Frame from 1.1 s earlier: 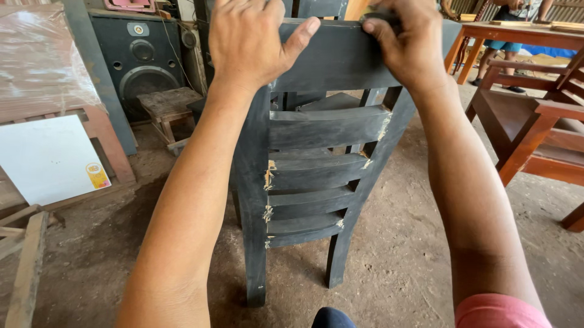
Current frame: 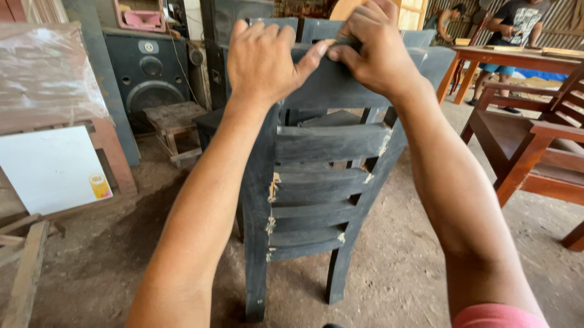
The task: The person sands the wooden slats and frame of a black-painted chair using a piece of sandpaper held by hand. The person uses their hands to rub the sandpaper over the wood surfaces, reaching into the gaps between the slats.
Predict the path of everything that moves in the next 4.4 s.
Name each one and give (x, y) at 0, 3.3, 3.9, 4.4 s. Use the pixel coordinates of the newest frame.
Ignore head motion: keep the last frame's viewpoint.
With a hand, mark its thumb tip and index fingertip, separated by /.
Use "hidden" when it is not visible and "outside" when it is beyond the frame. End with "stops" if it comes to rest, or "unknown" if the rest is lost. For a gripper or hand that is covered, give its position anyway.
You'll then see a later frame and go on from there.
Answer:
folded piece of sandpaper: (345, 43) (344, 178) (305, 236) (246, 184)
black slatted chair back frame: (319, 182) (307, 181) (315, 188) (311, 184)
left hand: (325, 44)/(282, 43) (279, 115)/(260, 103) (279, 264)/(265, 231) (245, 197)/(244, 180)
right hand: (342, 51)/(356, 45) (352, 188)/(345, 182) (309, 227)/(312, 223) (322, 184)/(329, 172)

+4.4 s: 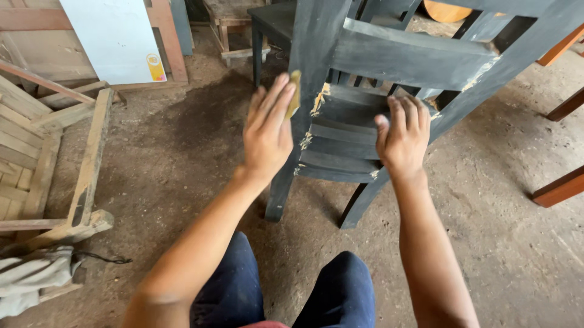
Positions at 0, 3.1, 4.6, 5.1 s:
folded piece of sandpaper: (292, 94) (320, 144) (322, 85) (317, 134)
black slatted chair back frame: (365, 111) (390, 119) hidden (352, 101)
left hand: (288, 108)/(291, 88) (304, 150)/(306, 146) unknown
right hand: (378, 115)/(392, 102) (500, 37)/(559, 10) (301, 118)/(321, 89) (323, 143)/(316, 116)

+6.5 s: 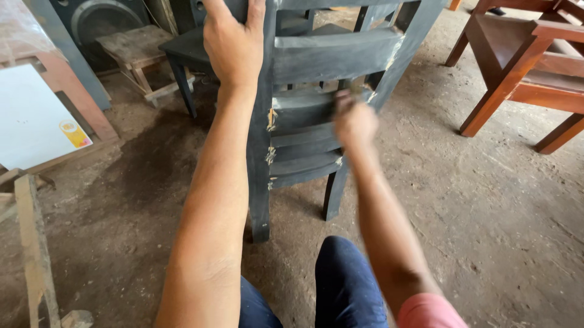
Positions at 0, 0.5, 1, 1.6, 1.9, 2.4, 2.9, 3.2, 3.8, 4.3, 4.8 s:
folded piece of sandpaper: (352, 91) (371, 88) (371, 86) (367, 89) (375, 91) (376, 88) (308, 101) (277, 96) (282, 95) (294, 96) (278, 93)
black slatted chair back frame: (318, 109) (320, 111) (325, 109) (327, 110) (327, 111) (330, 112) (327, 110) (324, 109) (328, 114) stops
right hand: (339, 97)/(339, 112) (364, 92)/(368, 102) (363, 85)/(363, 100) (364, 93)/(365, 104) (370, 96)/(374, 110) (368, 85)/(368, 104) (298, 108)/(301, 107) (258, 121)/(277, 99) (265, 98)/(271, 92) (304, 100)/(279, 113) (272, 89)/(259, 109)

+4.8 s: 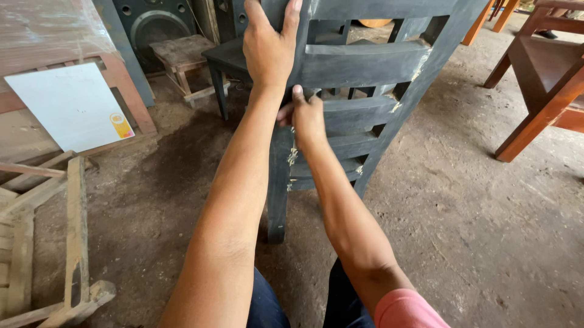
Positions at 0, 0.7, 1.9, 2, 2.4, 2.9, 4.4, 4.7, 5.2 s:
folded piece of sandpaper: (305, 94) hidden (403, 98) (401, 94) (395, 89) (407, 87) (396, 91) (397, 93) (405, 99)
black slatted chair back frame: (347, 116) (352, 119) (362, 116) (349, 116) (349, 111) (352, 107) (344, 109) stops
left hand: (297, 3)/outside (296, 11)/(266, 7) (298, 23)/(263, 12) (325, 49)/(296, 31) (370, 72)/(337, 48) (381, 71)/(344, 52) stops
right hand: (300, 90)/(285, 108) (420, 82)/(405, 83) (395, 98)/(395, 103) (396, 93)/(396, 104) (392, 94)/(395, 98) (400, 99)/(400, 83) (392, 90)/(392, 103) (392, 93)/(391, 105) (396, 99)/(396, 109)

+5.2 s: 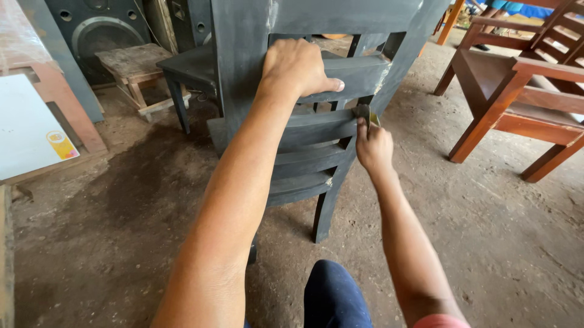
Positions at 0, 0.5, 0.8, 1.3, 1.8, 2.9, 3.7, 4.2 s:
folded piece of sandpaper: (367, 116) (357, 110) (361, 104) (348, 118) (340, 123) (342, 119) (352, 111) (356, 110)
right hand: (359, 115)/(359, 125) (346, 116)/(346, 122) (350, 112)/(353, 126) (347, 121)/(347, 118) (344, 127)/(345, 120) (340, 120)/(341, 114) (348, 117)/(350, 116) (354, 110)/(355, 125)

